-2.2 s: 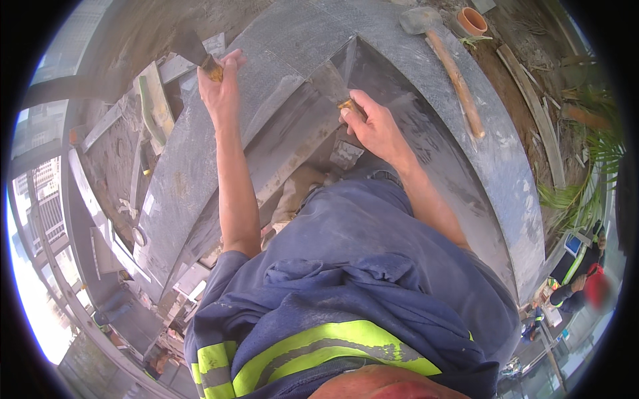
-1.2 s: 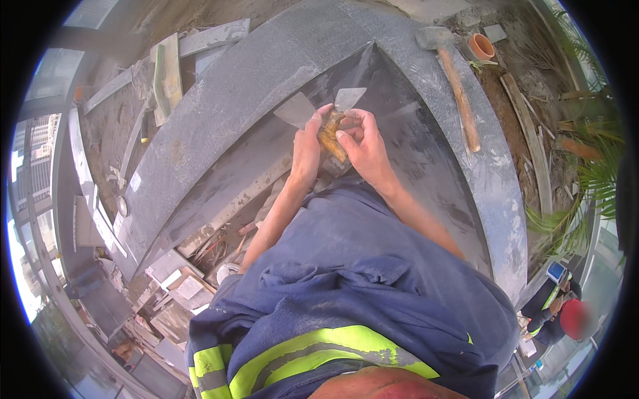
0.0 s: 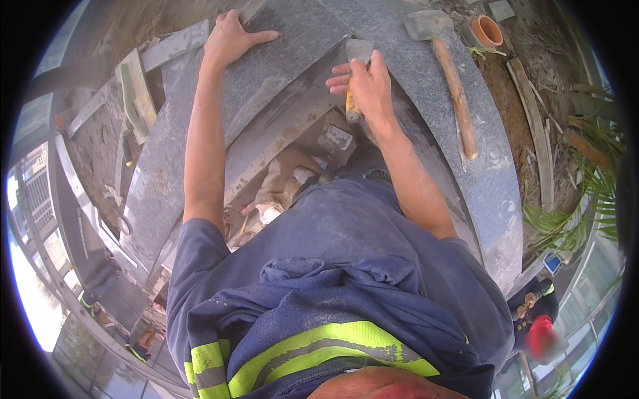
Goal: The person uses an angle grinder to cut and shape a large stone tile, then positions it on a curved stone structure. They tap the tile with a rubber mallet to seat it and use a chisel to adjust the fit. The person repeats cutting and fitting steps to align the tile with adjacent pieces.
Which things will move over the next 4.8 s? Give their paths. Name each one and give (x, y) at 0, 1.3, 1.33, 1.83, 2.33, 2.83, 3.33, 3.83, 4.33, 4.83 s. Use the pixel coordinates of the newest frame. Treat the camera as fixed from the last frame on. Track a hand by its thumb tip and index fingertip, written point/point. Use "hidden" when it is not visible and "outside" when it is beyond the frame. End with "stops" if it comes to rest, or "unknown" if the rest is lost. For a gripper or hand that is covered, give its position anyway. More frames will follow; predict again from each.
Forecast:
wide putty knife with yellow handle: (250, 14) (326, 111) (319, 118) (274, 167) (280, 171) (277, 162) (252, 131) (266, 35) (272, 43) (218, 21)
narrow putty knife with yellow handle: (356, 76) (372, 138) (377, 140) (356, 69) (362, 61) (348, 107) (358, 114) (322, 43) (324, 49) (326, 57)
left hand: (276, 36)/(240, 22) (319, 125)/(300, 116) (315, 137)/(299, 131) (282, 179)/(268, 176) (287, 185)/(276, 180) (286, 178)/(275, 178) (255, 148)/(246, 150) (289, 64)/(249, 60) (291, 74)/(246, 64) (244, 36)/(205, 42)
right hand: (357, 61)/(355, 61) (354, 122)/(345, 119) (361, 128)/(352, 124) (345, 65)/(343, 61) (349, 56)/(350, 56) (328, 115)/(321, 106) (353, 130)/(348, 117) (296, 70)/(312, 63) (297, 73)/(307, 65) (295, 73)/(307, 67)

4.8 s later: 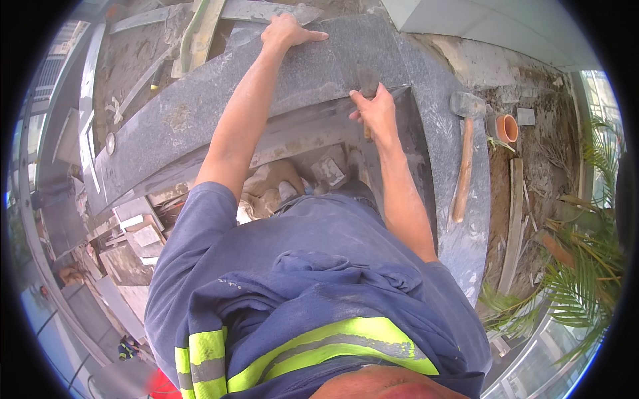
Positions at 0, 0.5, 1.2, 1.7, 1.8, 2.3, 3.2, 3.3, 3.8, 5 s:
wide putty knife with yellow handle: (304, 16) (314, 11) (334, 32) (334, 69) (334, 70) (335, 72) (212, 91) (205, 101) stops
narrow putty knife with yellow handle: (368, 95) (362, 94) (378, 107) (379, 107) (379, 108) (386, 110) (259, 76) (258, 80) (266, 79) (266, 79)
left hand: (325, 41)/(288, 25) (327, 30)/(302, 18) (335, 47)/(316, 24) (344, 95)/(313, 73) (343, 94)/(312, 73) (340, 94)/(313, 75) (223, 98)/(202, 97) (207, 117)/(190, 119) (174, 158)/(168, 175) (273, 103)/(245, 85)
right hand: (352, 92)/(361, 93) (353, 98)/(368, 92) (396, 112)/(396, 80) (397, 114)/(397, 80) (397, 114)/(397, 81) (404, 115)/(399, 82) (265, 84)/(256, 62) (273, 95)/(265, 82) (337, 190)/(336, 188) (432, 134)/(435, 126)

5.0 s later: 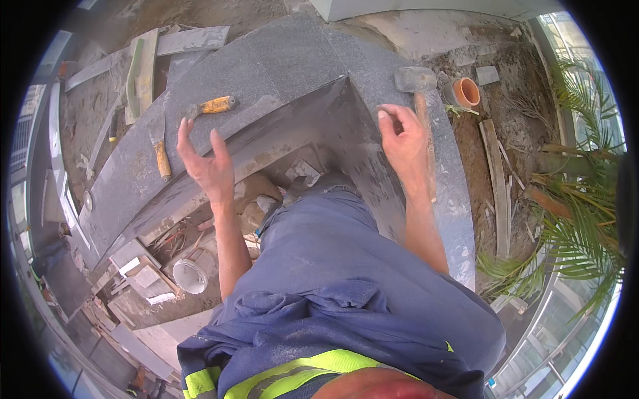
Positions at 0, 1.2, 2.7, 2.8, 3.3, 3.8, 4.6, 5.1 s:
rubber mallet with wooden handle: (422, 118) (321, 90) (396, 109) (397, 108) (353, 97) (352, 92) (343, 98) (338, 93)
left hand: (214, 132)/(182, 121) (282, 89)/(260, 50) (275, 90)/(293, 66) (275, 90)/(300, 69) (284, 93)/(284, 55) (300, 96)/(281, 48) stops
right hand: (380, 120)/(384, 110) (308, 86)/(313, 62) (381, 105)/(390, 86) (383, 102)/(392, 84) (339, 92)/(344, 66) (338, 90)/(340, 64) (335, 99)/(335, 72) (332, 101)/(329, 70)

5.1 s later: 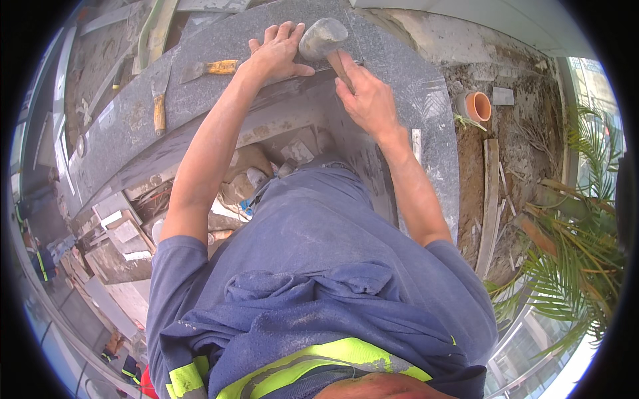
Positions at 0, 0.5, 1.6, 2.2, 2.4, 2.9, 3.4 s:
rubber mallet with wooden handle: (344, 76) (344, 78) (402, 118) (439, 164) stops
left hand: (307, 74)/(300, 25) (292, 60)/(290, 12) (280, 32)/(270, 8) (273, 12)/outside (269, 7)/outside outside (345, 10)/outside
right hand: (339, 83)/(342, 53) (343, 87)/(344, 58) (391, 122)/(404, 99) (433, 165)/(442, 149) (434, 164)/(441, 151) (364, 71)/(370, 57) (353, 70)/(354, 58)

